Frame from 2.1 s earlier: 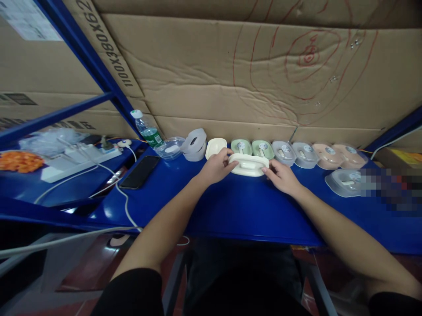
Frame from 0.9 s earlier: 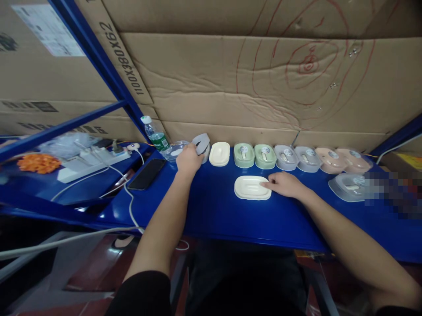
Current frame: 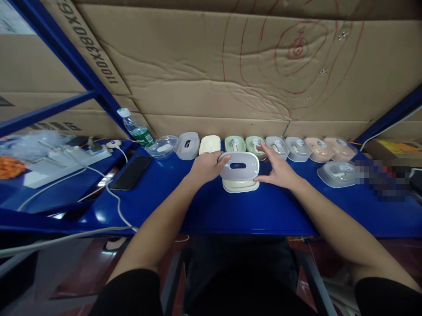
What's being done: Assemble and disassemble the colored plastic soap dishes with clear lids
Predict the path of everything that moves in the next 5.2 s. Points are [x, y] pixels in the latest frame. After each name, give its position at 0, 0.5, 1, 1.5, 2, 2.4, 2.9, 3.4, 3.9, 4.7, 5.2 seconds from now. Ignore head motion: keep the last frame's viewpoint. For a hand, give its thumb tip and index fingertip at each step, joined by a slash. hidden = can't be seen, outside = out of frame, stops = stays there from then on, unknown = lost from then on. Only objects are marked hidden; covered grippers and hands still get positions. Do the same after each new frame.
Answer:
gray slotted soap dish tray: [239, 166] [241, 176] stops
clear soap dish lid: [164, 146] [164, 146] [164, 146] [166, 144] [168, 145] [168, 144] [168, 144] [230, 134] [242, 164] [240, 172] [238, 173]
left hand: [227, 156]/[223, 160] [233, 170]/[224, 178] [210, 146]/[207, 146] [168, 157]/[167, 153] [168, 153]/[166, 151] [168, 152]/[165, 150] [167, 149]/[162, 147] [215, 148]/[209, 141] [230, 153]/[233, 150] [236, 190]/[239, 159] [230, 192]/[237, 161]
right hand: [253, 179]/[257, 144] [258, 187]/[249, 164] [254, 187]/[247, 164] [254, 186]/[247, 163] [253, 187]/[247, 163] [253, 187]/[246, 164] [253, 187]/[246, 163] [253, 174]/[259, 141] [253, 177]/[253, 149] [250, 185]/[250, 166] [251, 184]/[250, 165]

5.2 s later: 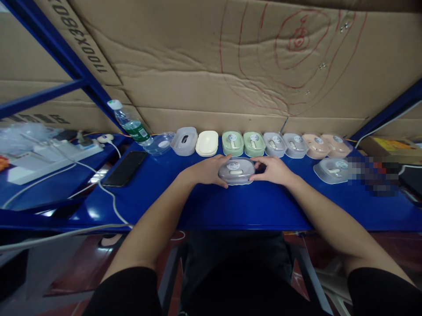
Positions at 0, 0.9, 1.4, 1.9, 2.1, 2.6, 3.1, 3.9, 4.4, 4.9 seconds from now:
gray slotted soap dish tray: [236, 173] [241, 172] [241, 172] [241, 172] [241, 172] [241, 174] [249, 174] [274, 168] [309, 174] [309, 174]
clear soap dish lid: [236, 169] [241, 167] [241, 168] [241, 168] [241, 169] [241, 170] [249, 170] [273, 165] [309, 171] [309, 171]
left hand: [227, 188]/[235, 157] [234, 183]/[237, 155] [233, 183]/[239, 156] [234, 185]/[236, 156] [232, 187]/[235, 158] [233, 185]/[239, 158] [235, 179]/[243, 160] [232, 174]/[236, 160] [226, 164]/[226, 152] [210, 156]/[210, 153]
right hand: [248, 181]/[248, 161] [253, 181]/[251, 159] [253, 182]/[248, 157] [252, 182]/[247, 154] [250, 185]/[245, 154] [252, 187]/[245, 156] [251, 185]/[249, 162] [242, 193]/[237, 186] [240, 180]/[240, 170] [275, 142]/[275, 149]

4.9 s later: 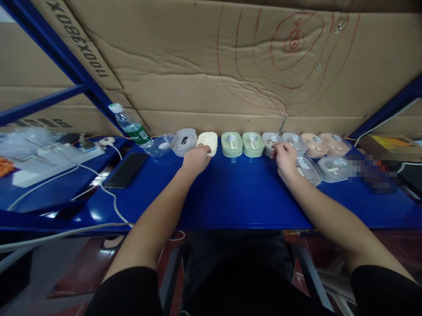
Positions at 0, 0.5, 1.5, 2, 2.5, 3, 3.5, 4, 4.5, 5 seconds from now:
cream soap dish base: [207, 143] [210, 144] [238, 174] [237, 176] [237, 176] [237, 176] [238, 183] [238, 183] hidden hidden
gray slotted soap dish tray: [184, 141] [184, 141] [184, 141] [187, 141] [188, 141] [191, 132] [237, 163] [238, 172] stops
left hand: [210, 157]/[210, 154] [208, 155]/[208, 153] [226, 158]/[222, 156] [193, 153]/[187, 149] [191, 153]/[188, 149] [191, 143]/[185, 138] [225, 150]/[224, 151] [230, 165]/[231, 160] [231, 165]/[230, 159] [233, 168]/[231, 160]
right hand: [274, 141]/[274, 149] [284, 137]/[284, 145] [249, 166]/[258, 172] [248, 172]/[251, 171] [249, 172]/[250, 170] [249, 172]/[249, 170] [246, 178]/[249, 143] [249, 187]/[247, 163] [249, 185]/[241, 157] [247, 188]/[240, 160]

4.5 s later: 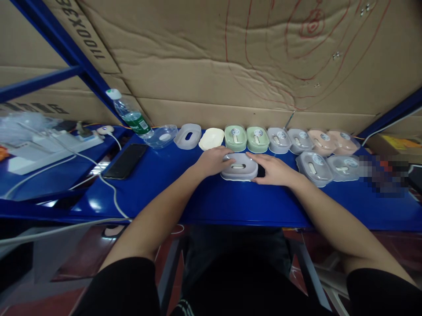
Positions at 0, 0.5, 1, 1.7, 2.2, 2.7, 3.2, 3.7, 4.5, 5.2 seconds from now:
clear soap dish lid: [163, 136] [163, 136] [163, 136] [163, 136] [164, 134] [164, 132] [165, 132] [167, 114] [241, 160] [239, 163]
left hand: [233, 160]/[233, 154] [236, 163]/[234, 155] [235, 182]/[236, 155] [233, 182]/[236, 155] [185, 127]/[181, 126] [169, 140]/[167, 137] [167, 143]/[168, 139] [170, 124]/[165, 118] [237, 158]/[237, 144] [231, 182]/[236, 156]
right hand: [252, 181]/[244, 152] [250, 184]/[243, 155] [250, 180]/[244, 153] [251, 180]/[244, 153] [251, 180]/[244, 154] [251, 181]/[244, 155] [251, 180]/[244, 154] [250, 182]/[244, 154] [248, 175]/[251, 144] [248, 176]/[246, 151]

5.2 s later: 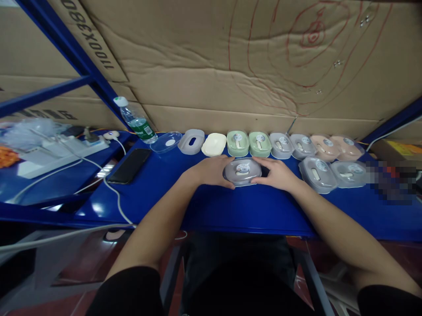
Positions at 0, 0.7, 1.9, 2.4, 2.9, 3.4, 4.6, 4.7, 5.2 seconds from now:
cream soap dish base: [214, 144] [214, 144] [214, 144] [214, 144] [214, 144] [214, 144] [227, 145] [228, 145] [237, 181]
gray slotted soap dish tray: [242, 173] [242, 172] [243, 173] [243, 173] [263, 177] [276, 173] [295, 172] stops
clear soap dish lid: [242, 169] [242, 169] [243, 168] [243, 168] [264, 174] [276, 170] [295, 168] stops
left hand: [234, 187]/[238, 161] [233, 186]/[238, 160] [234, 185]/[239, 160] [235, 186]/[239, 157] [248, 194]/[255, 166] [230, 162]/[226, 150] unknown
right hand: [250, 182]/[249, 157] [251, 181]/[250, 156] [251, 182]/[250, 156] [253, 174]/[251, 156] [262, 164]/[260, 151] [262, 173]/[260, 171] [259, 174]/[255, 160] [259, 173]/[255, 153] [246, 193]/[237, 171]

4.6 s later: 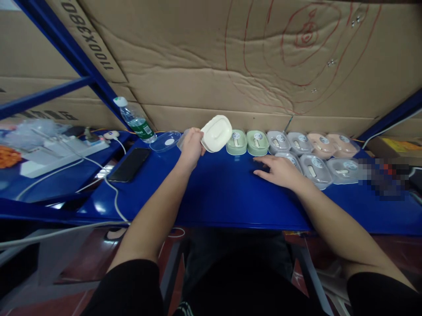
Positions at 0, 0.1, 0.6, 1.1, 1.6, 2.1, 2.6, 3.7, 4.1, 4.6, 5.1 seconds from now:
cream soap dish base: [224, 143] [225, 143] [234, 178] [233, 175] [232, 177] [232, 177] [232, 177] hidden hidden hidden hidden
gray slotted soap dish tray: [185, 139] [185, 139] [185, 139] [190, 139] [218, 125] [237, 155] [235, 171] [222, 172] stops
clear soap dish lid: [166, 141] [166, 141] [166, 141] [166, 141] [166, 141] [166, 141] [166, 141] [180, 129] [220, 153] [226, 166] [224, 168]
right hand: [256, 171]/[252, 158] [256, 170]/[252, 150] [244, 190]/[234, 169] [245, 185]/[237, 164] [248, 172]/[257, 141] [247, 172]/[257, 144] [245, 186]/[253, 166] [246, 181]/[245, 166] [247, 175]/[248, 144] [236, 184]/[237, 151] [235, 183]/[233, 153]

